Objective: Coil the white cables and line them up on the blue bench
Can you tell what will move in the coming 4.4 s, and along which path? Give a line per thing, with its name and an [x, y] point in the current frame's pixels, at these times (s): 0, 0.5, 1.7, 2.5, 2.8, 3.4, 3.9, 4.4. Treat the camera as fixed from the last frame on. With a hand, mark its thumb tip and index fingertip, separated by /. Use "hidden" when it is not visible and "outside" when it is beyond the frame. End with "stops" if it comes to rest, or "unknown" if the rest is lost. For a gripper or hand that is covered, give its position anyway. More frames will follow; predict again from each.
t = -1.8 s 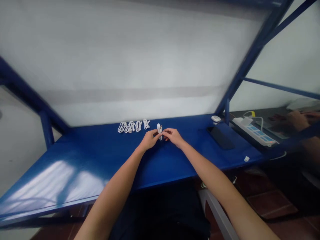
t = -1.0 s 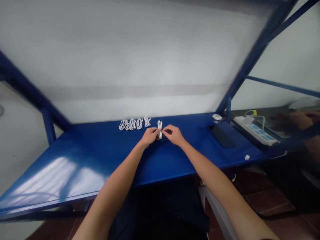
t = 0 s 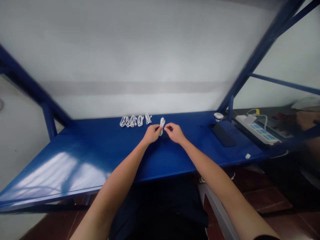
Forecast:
white charging cable: [162, 127] [161, 126] [159, 128] [158, 122] [158, 119] [156, 119] stops
left hand: [163, 127]/[161, 133] [164, 124]/[163, 130] [159, 132]/[155, 131] [165, 122]/[161, 116] [163, 129]/[163, 120] [164, 132]/[162, 123] [151, 152]/[148, 141] [166, 127]/[162, 118]
right hand: [165, 128]/[165, 130] [166, 127]/[166, 128] [201, 130]/[203, 131] [177, 136]/[178, 138] [170, 133]/[172, 136] [174, 132]/[175, 134] [177, 146]/[176, 136] [168, 131]/[168, 126]

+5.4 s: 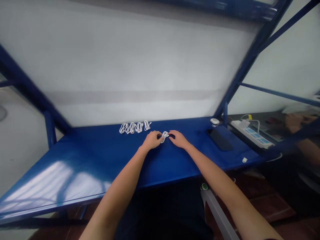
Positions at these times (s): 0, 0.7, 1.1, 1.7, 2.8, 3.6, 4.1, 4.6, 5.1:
white charging cable: [164, 137] [165, 137] [163, 136] [164, 138] [164, 139] [166, 140] [166, 144] [151, 148] [150, 149]
left hand: [164, 138]/[163, 136] [160, 137]/[163, 137] [160, 134]/[162, 135] [159, 135]/[163, 134] [162, 138]/[161, 142] [160, 142]/[159, 144] [139, 147]/[137, 149] [113, 153]/[110, 159] [113, 152]/[110, 157]
right hand: [169, 137]/[167, 134] [169, 137]/[168, 139] [168, 140]/[166, 136] [168, 140]/[166, 139] [170, 135]/[172, 133] [169, 139]/[173, 141] [178, 140]/[177, 142] [187, 140]/[186, 141] [187, 140]/[187, 142]

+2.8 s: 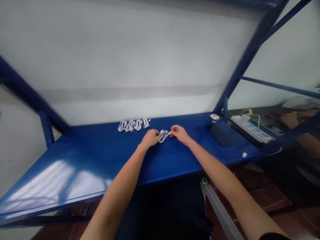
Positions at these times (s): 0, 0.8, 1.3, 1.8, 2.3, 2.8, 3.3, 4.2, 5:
white charging cable: [163, 136] [166, 137] [165, 141] [150, 146] [149, 146] [146, 147] [146, 147] [147, 147] [154, 142]
left hand: [161, 135]/[160, 139] [160, 139]/[158, 141] [138, 145]/[137, 147] [112, 152]/[110, 157] [112, 151]/[109, 156] [103, 151]/[99, 155] [104, 152]/[101, 156] [105, 152]/[102, 156] [142, 145]/[141, 146]
right hand: [170, 132]/[171, 130] [168, 136]/[172, 137] [177, 137]/[177, 139] [187, 136]/[186, 138] [186, 137]/[187, 138] [189, 136]/[189, 137] [189, 137]/[189, 137] [189, 137]/[188, 137] [167, 142]/[159, 137]

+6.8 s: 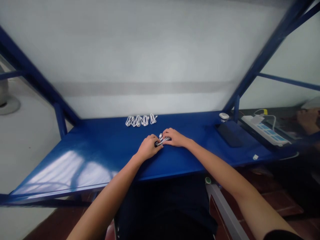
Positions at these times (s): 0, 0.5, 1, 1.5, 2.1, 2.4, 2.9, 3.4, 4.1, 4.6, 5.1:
white charging cable: [163, 140] [163, 141] [163, 141] [168, 134] [169, 132] [168, 135] [169, 135] [162, 131] [168, 130] [166, 132] [173, 135]
left hand: [162, 146]/[161, 143] [160, 144]/[160, 145] [163, 143]/[162, 145] [168, 129]/[167, 132] [166, 128]/[163, 135] [165, 129]/[165, 131] [167, 130]/[168, 130] [158, 129]/[161, 127] [165, 128]/[166, 132] [166, 127]/[163, 134] [174, 136]/[170, 136]
right hand: [163, 143]/[162, 141] [167, 142]/[166, 142] [164, 143]/[164, 144] [169, 136]/[168, 137] [167, 133]/[165, 132] [168, 129]/[167, 132] [169, 128]/[169, 134] [163, 123]/[166, 131] [169, 120]/[166, 128] [167, 122]/[169, 132] [168, 128]/[174, 135]

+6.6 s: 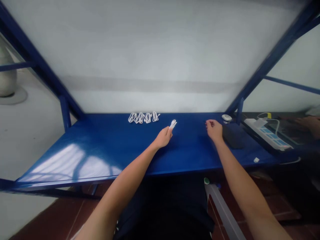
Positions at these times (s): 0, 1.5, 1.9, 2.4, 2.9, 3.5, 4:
white charging cable: [172, 126] [173, 128] [173, 127] [162, 122] stops
left hand: [171, 127]/[171, 136] [172, 130]/[171, 137] [172, 129]/[172, 137] [163, 123]/[165, 130] [161, 123]/[162, 130] [160, 122]/[161, 127] [163, 121]/[162, 129]
right hand: [206, 120]/[205, 122] [215, 126]/[212, 126] [215, 122]/[213, 120] [167, 129]/[168, 127] [163, 132]/[163, 131] [164, 132]/[165, 131] [171, 126]/[169, 126]

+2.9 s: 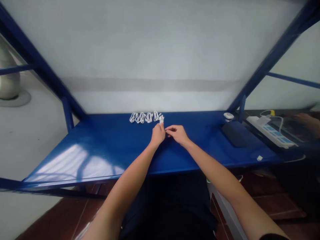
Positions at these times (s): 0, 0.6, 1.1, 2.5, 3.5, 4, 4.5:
white charging cable: [162, 121] [161, 121] [163, 120] [170, 124] [171, 131] stops
left hand: [162, 123]/[163, 129] [161, 121]/[163, 127] [164, 120]/[164, 128] [171, 124]/[169, 130] [173, 133]/[170, 135] [173, 137]/[171, 136] [172, 133]/[170, 136]
right hand: [165, 131]/[165, 130] [166, 131]/[167, 130] [173, 125]/[171, 125] [172, 129]/[168, 128] [171, 131]/[171, 131] [172, 133]/[172, 133] [172, 129]/[171, 130]

